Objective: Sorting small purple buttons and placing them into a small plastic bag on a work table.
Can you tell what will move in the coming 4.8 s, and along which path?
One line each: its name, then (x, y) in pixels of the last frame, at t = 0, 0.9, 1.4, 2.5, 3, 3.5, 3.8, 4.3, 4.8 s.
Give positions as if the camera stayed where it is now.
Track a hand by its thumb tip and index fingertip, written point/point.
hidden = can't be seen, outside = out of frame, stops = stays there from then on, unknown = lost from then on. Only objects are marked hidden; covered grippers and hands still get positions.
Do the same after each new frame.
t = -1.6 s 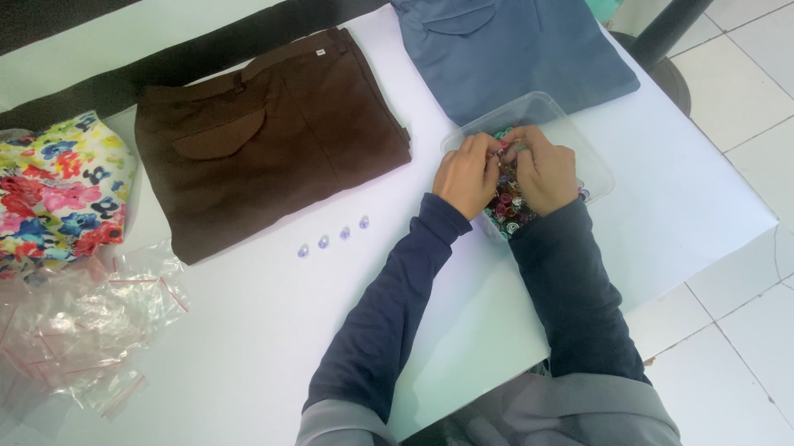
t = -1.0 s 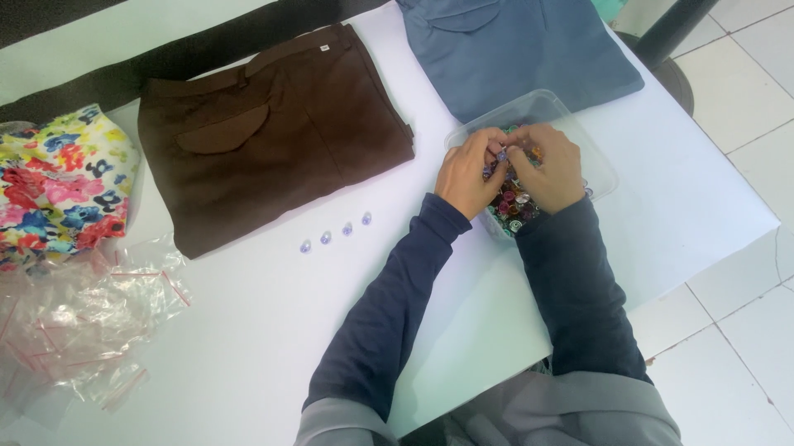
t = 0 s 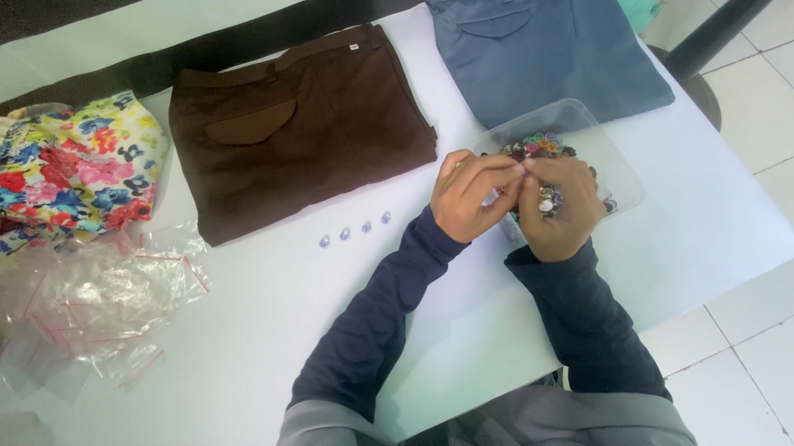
small purple button: (522, 165) (404, 216) stops
left hand: (515, 176)/(525, 169) (385, 225)/(381, 215) (384, 226)/(381, 218) (383, 226)/(379, 217) (382, 227)/(378, 216) (386, 232)/(382, 213) (457, 237)/(455, 210) (526, 164)/(528, 149) (514, 191)/(510, 183)
right hand: (528, 169)/(525, 166) (403, 219)/(400, 217) (398, 218)/(395, 212) (400, 218)/(392, 210) (398, 219)/(393, 210) (402, 219)/(395, 206) (477, 196)/(472, 180) (525, 191)/(531, 156) (525, 187)/(526, 158)

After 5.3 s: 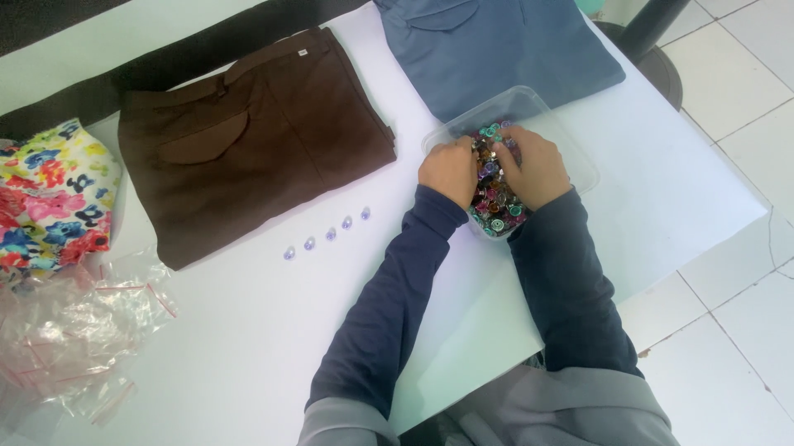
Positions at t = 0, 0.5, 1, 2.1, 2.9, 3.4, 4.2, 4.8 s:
small purple button: hidden hidden hidden (363, 261) (351, 255) (348, 253) (347, 248) (346, 245)
left hand: (474, 154)/(465, 156) (473, 162)/(468, 143) (471, 152)/(475, 133) (345, 276)/(337, 271) (340, 262)/(334, 262) (339, 262)/(336, 258) (389, 231)/(390, 217) (466, 177)/(466, 184)
right hand: (495, 144)/(498, 135) (500, 130)/(496, 124) (486, 151)/(498, 122) (359, 261)/(357, 255) (345, 263)/(340, 254) (347, 258)/(342, 252) (446, 176)/(432, 169) (480, 178)/(467, 156)

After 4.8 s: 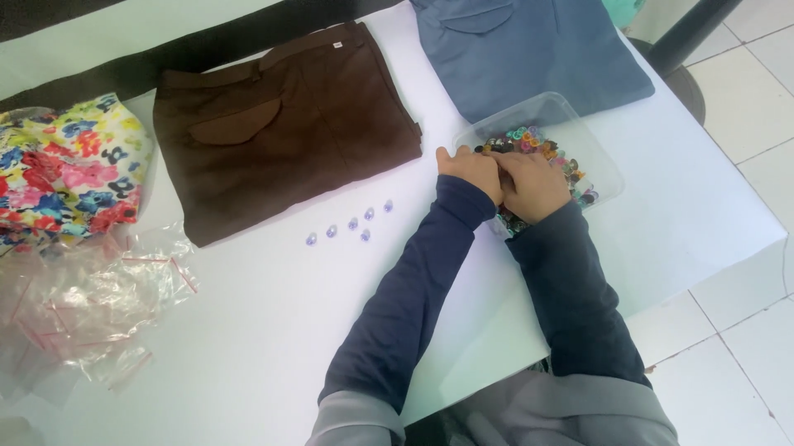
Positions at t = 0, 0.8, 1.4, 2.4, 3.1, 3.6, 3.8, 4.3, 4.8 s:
small purple button: hidden (505, 159) (504, 150) (363, 259) (332, 243) (341, 244) stops
left hand: (488, 176)/(487, 184) (502, 164)/(500, 153) (501, 159)/(500, 146) (353, 267)/(356, 265) (324, 252)/(322, 242) (328, 253)/(324, 245) (332, 250)/(326, 242) (336, 250)/(330, 242) (317, 249)/(310, 236)
right hand: (501, 179)/(489, 156) (520, 157)/(515, 147) (513, 144)/(513, 141) (360, 262)/(355, 260) (326, 248)/(328, 245) (350, 241)/(347, 229) (354, 239)/(350, 232) (351, 242)/(353, 235) (368, 216)/(361, 209)

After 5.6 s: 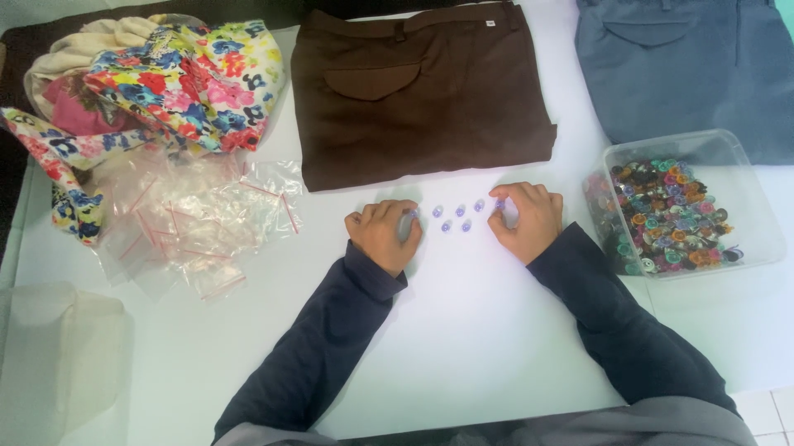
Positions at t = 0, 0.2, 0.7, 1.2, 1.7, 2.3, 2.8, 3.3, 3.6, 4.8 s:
small clear zip bag: hidden hidden hidden (280, 245) (279, 223) (275, 235) (301, 249) (428, 218) (420, 205) (419, 221)
left hand: (414, 221)/(413, 209) (414, 222)/(409, 207) (387, 283)/(377, 257) (286, 269)/(267, 248) (284, 245)/(278, 229) (281, 244)/(259, 223) (305, 253)/(300, 241) (414, 219)/(417, 217) (421, 213)/(416, 221) (434, 223)/(423, 196)
right hand: (496, 210)/(490, 196) (491, 211)/(489, 194) (406, 292)/(399, 282) (296, 269)/(281, 243) (288, 240)/(282, 224) (291, 237)/(281, 230) (325, 246)/(313, 246) (436, 230)/(447, 214) (445, 222)/(447, 210) (436, 228)/(428, 230)

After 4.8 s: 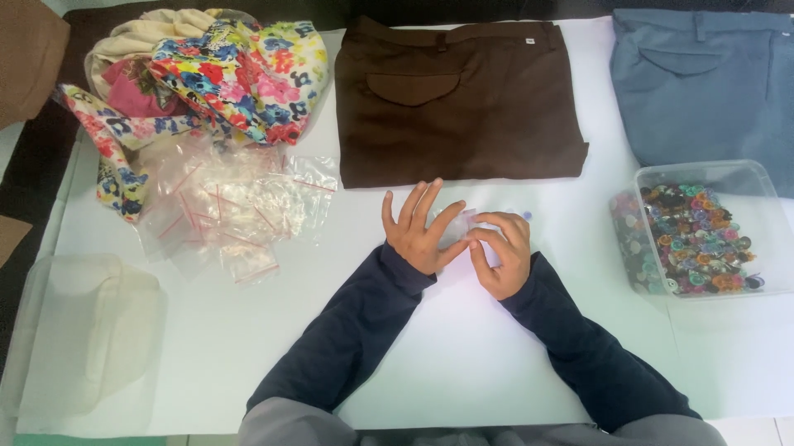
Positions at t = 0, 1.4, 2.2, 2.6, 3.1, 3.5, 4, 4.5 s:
small clear zip bag: (457, 227) (425, 202) (437, 212) (433, 222) (419, 225) (418, 223) (421, 207) (446, 229)
small purple button: hidden hidden (450, 212) (458, 232) hidden hidden hidden hidden
left hand: (469, 230)/(464, 203) (447, 205)/(418, 175) (467, 233)/(438, 196) (427, 235)/(414, 198) (447, 229)/(400, 200) (444, 216)/(400, 199) (443, 197)/(424, 170) (461, 220)/(453, 205)
right hand: (472, 234)/(464, 236) (439, 250)/(438, 228) (466, 248)/(469, 214) (466, 231)/(466, 231) (453, 243)/(463, 231) (453, 244)/(458, 246) (466, 228)/(464, 213) (476, 222)/(478, 212)

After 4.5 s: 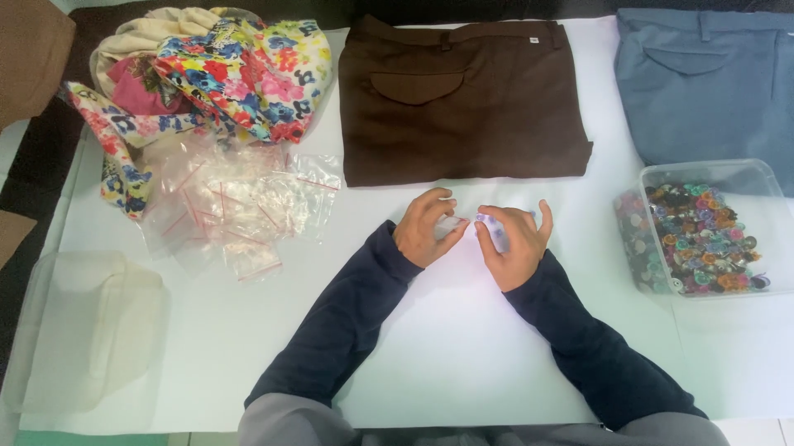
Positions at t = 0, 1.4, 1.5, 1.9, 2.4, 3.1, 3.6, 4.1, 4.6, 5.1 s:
small clear zip bag: (449, 227) (446, 198) (437, 196) (430, 210) (449, 245) (427, 201) (433, 203) (477, 229) (439, 209) (465, 226)
small purple button: (492, 217) (492, 217) (492, 217) (492, 217) (492, 217) hidden hidden hidden hidden (508, 213)
left hand: (464, 218)/(456, 202) (449, 208)/(416, 157) (429, 196)/(411, 154) (421, 199)/(451, 183) (452, 231)/(482, 239) (409, 185)/(442, 173) (415, 191)/(451, 178) (493, 254)/(488, 201) (464, 222)/(429, 179) (459, 219)/(475, 195)
right hand: (479, 221)/(481, 210) (484, 233)/(494, 211) (484, 226)/(481, 215) (478, 232)/(469, 229) (498, 231)/(503, 230) (493, 214)/(496, 203) (494, 213)/(495, 208) (503, 228)/(501, 219) (494, 234)/(485, 211) (511, 213)/(510, 204)

